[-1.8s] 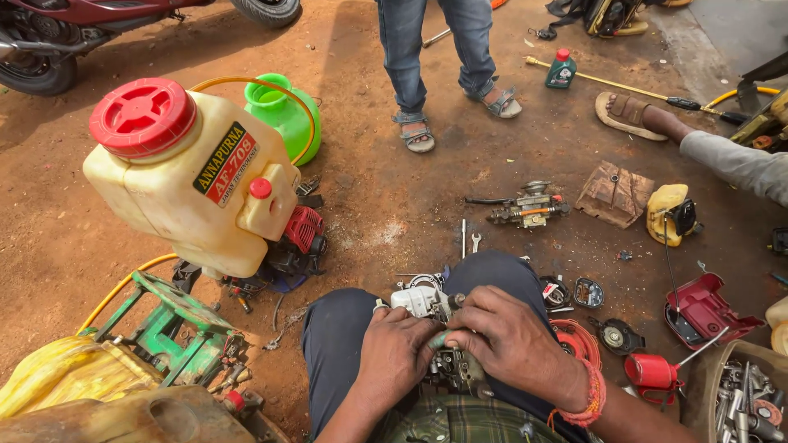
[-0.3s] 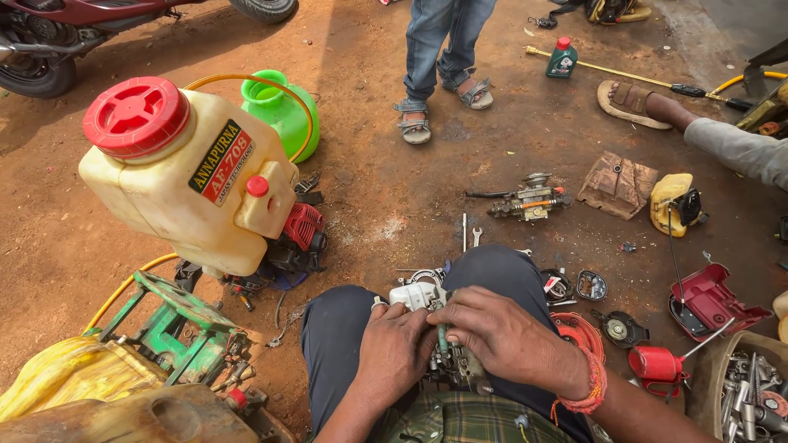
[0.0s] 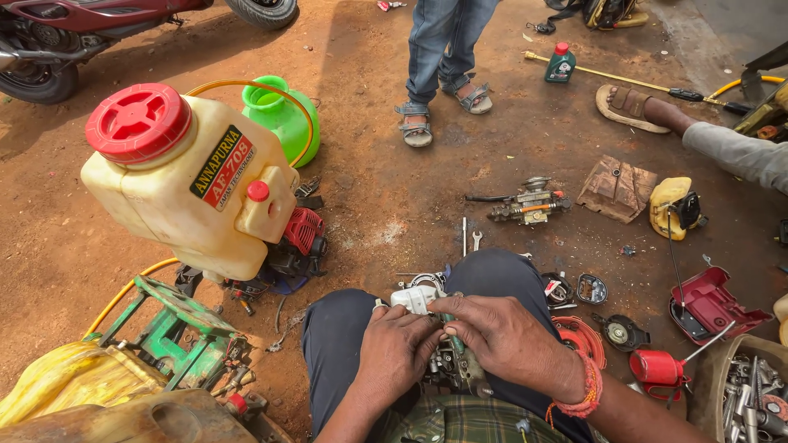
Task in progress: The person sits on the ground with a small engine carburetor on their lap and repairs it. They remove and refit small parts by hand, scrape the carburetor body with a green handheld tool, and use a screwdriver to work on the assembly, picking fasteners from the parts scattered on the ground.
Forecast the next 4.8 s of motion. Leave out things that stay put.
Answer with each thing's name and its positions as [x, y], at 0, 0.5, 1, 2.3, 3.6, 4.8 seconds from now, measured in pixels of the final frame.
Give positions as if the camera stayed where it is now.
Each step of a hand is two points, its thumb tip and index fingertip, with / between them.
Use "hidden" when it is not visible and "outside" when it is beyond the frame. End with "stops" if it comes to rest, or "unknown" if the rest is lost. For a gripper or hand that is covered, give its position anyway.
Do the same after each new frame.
small metal engine with carburetor: [437, 337] [436, 332] [423, 319] [399, 323] [415, 343] [413, 346]
green T-handle tool: [452, 332] [451, 333] [469, 322] hidden [474, 325] [458, 346]
left hand: [442, 335]/[437, 325] [441, 340]/[437, 328] [424, 344]/[422, 326] [336, 328]/[327, 308] [438, 321]/[415, 296] [439, 350]/[431, 344]
right hand: [449, 333]/[436, 304] [457, 333]/[443, 310] [472, 339]/[463, 314] [436, 343]/[426, 311] [474, 344]/[465, 306] [466, 354]/[466, 332]

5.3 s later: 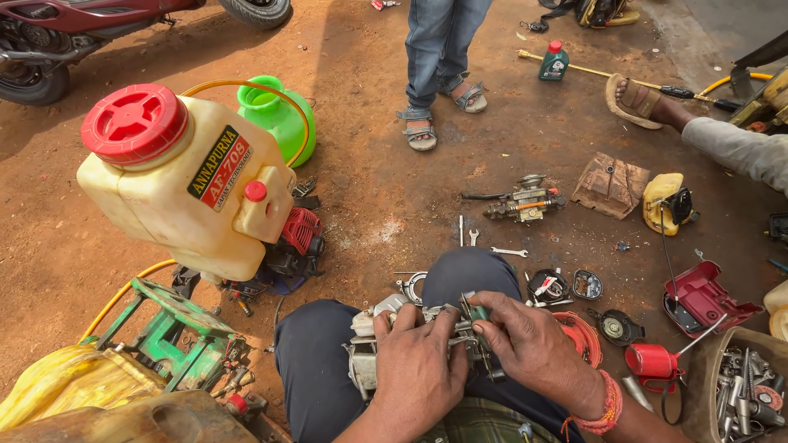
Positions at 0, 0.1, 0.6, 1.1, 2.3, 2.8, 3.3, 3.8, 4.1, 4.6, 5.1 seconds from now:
small metal engine with carburetor: [416, 345] [415, 346] [416, 340] [408, 335] [430, 323] [411, 330] [425, 326] [415, 334] [411, 338] stops
green T-handle tool: [478, 320] [480, 334] [472, 340] [459, 353] [478, 358] [509, 333] [492, 340] [458, 323] [465, 340] [468, 339] [466, 333]
left hand: [458, 352]/[450, 311] [457, 352]/[450, 312] [444, 353]/[442, 304] [407, 335]/[391, 301] [452, 356]/[448, 337] [421, 368]/[417, 350] [446, 372]/[443, 339] [449, 349]/[442, 342] [450, 353]/[441, 348] [452, 354]/[448, 345] [454, 349]/[453, 336]
right hand: [477, 330]/[471, 305] [479, 332]/[475, 308] [483, 356]/[465, 318] [475, 359]/[456, 336] [492, 353]/[478, 332] [515, 373]/[505, 338] [494, 341]/[497, 322] [472, 334]/[468, 312] [473, 345]/[465, 323] [472, 365]/[461, 318] [484, 348]/[468, 320]

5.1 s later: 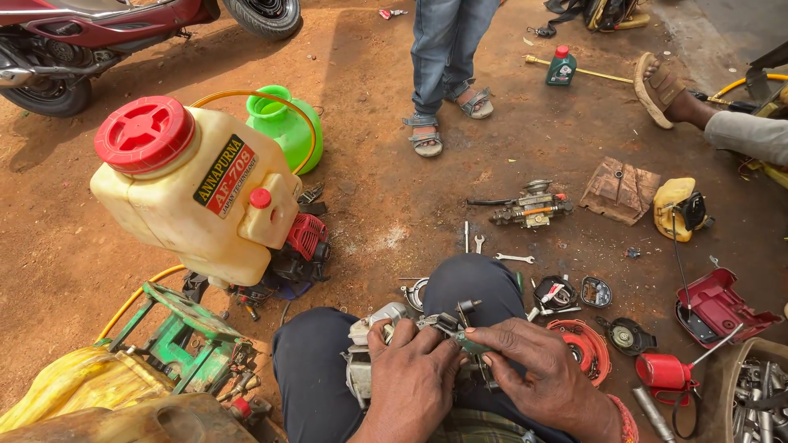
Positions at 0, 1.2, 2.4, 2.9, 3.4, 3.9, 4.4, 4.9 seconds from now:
small metal engine with carburetor: [412, 352] [405, 343] [408, 340] [407, 340] [410, 338] [411, 337] [406, 335] [407, 344]
left hand: [457, 360]/[456, 346] [458, 356]/[451, 346] [455, 355]/[445, 351] [452, 356]/[443, 355] [452, 354]/[442, 357] [452, 353]/[446, 351] [450, 355]/[443, 357] [453, 360]/[443, 360]
right hand: [487, 359]/[471, 331] [488, 354]/[476, 339] [487, 339]/[486, 318] [482, 351]/[478, 329] [486, 353]/[482, 319] [483, 345]/[490, 329] [498, 363]/[507, 354] [492, 348]/[489, 334]

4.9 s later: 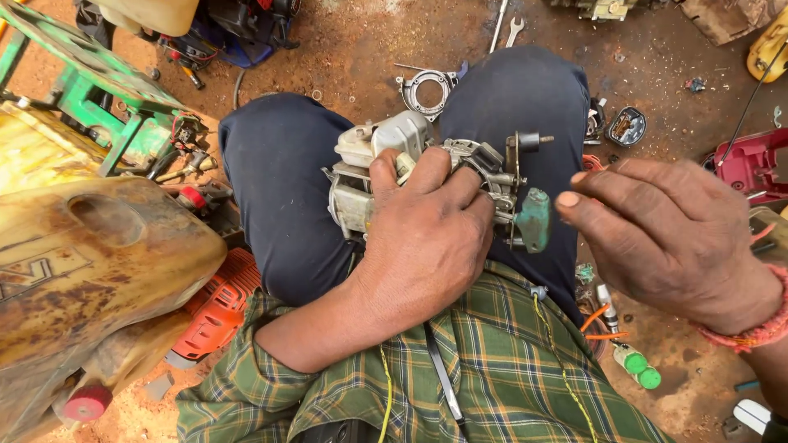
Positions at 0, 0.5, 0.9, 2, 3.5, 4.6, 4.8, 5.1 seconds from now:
small metal engine with carburetor: [421, 187] [432, 184] [442, 177] [450, 165] stops
green T-handle tool: [534, 220] [523, 228] [536, 224] [510, 217] [514, 230] [497, 222] [531, 225] [525, 200]
left hand: [486, 222]/[472, 220] [489, 221]/[479, 221] [487, 223]/[483, 207] [474, 223]/[479, 194] [479, 224]/[483, 195] [477, 220]/[480, 192] [470, 222]/[477, 188] [464, 221]/[468, 191]
right hand: [552, 219]/[558, 200] [532, 249]/[545, 234] [567, 225]/[565, 198] [527, 240]/[530, 237] [534, 242]/[550, 237] [502, 235]/[515, 239] [548, 228]/[553, 194] [547, 230]/[552, 202]

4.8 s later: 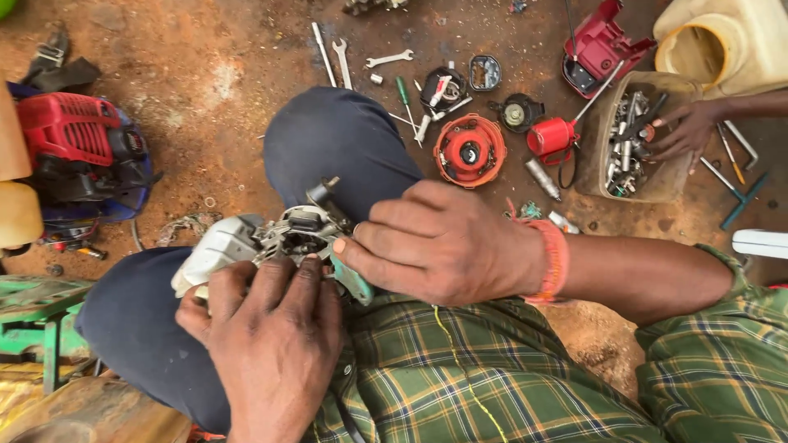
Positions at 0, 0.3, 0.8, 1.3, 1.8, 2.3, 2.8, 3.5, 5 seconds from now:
small metal engine with carburetor: [268, 258] [274, 255] [270, 253] [263, 254] [222, 284] [218, 286] [194, 322] [194, 337] [185, 334]
green T-handle tool: [351, 276] [328, 262] [339, 266] [340, 277] [270, 278] [291, 287] [294, 276] [291, 273] [317, 240]
left hand: [324, 287]/[310, 257] [323, 286]/[309, 261] [315, 278]/[303, 260] [312, 286]/[302, 258] [254, 306]/[250, 296] [268, 290]/[254, 280] [257, 300]/[247, 314] [257, 313]/[248, 320] [252, 311]/[243, 316]
right hand: [369, 267]/[355, 238] [372, 268]/[358, 245] [367, 284]/[388, 263] [364, 264]/[347, 241] [311, 295]/[324, 286] [277, 265]/[289, 258] [290, 290]/[260, 253] [289, 295]/[258, 269] [281, 248]/[297, 251]

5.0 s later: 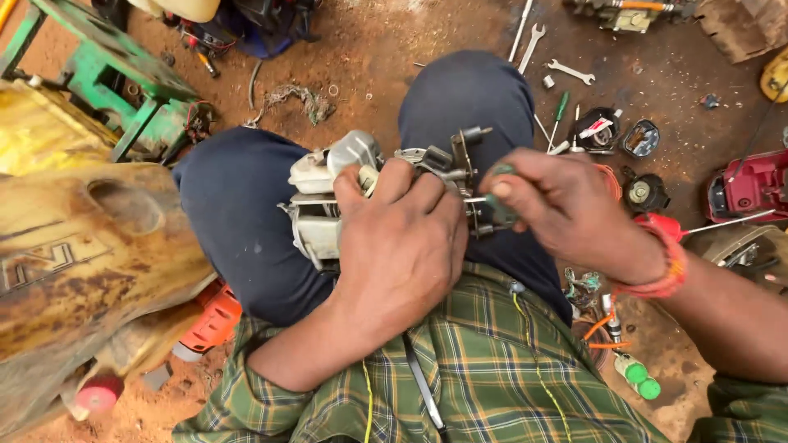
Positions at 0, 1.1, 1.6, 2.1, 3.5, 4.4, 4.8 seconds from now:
small metal engine with carburetor: [376, 199] [468, 192] [465, 193] [455, 196] [423, 185] stops
green T-handle tool: [499, 194] [590, 214] [590, 214] [590, 214] hidden hidden hidden
yellow and black screwdriver: hidden outside hidden hidden [658, 276] [675, 194] [677, 203]
left hand: [455, 219]/[444, 217] [495, 220]/[488, 193] [488, 167]/[488, 145] [480, 172]/[476, 131] [488, 163]/[472, 113] [552, 223]/[564, 203] [547, 216]/[549, 202]
right hand: [496, 183]/[493, 193] outside unknown

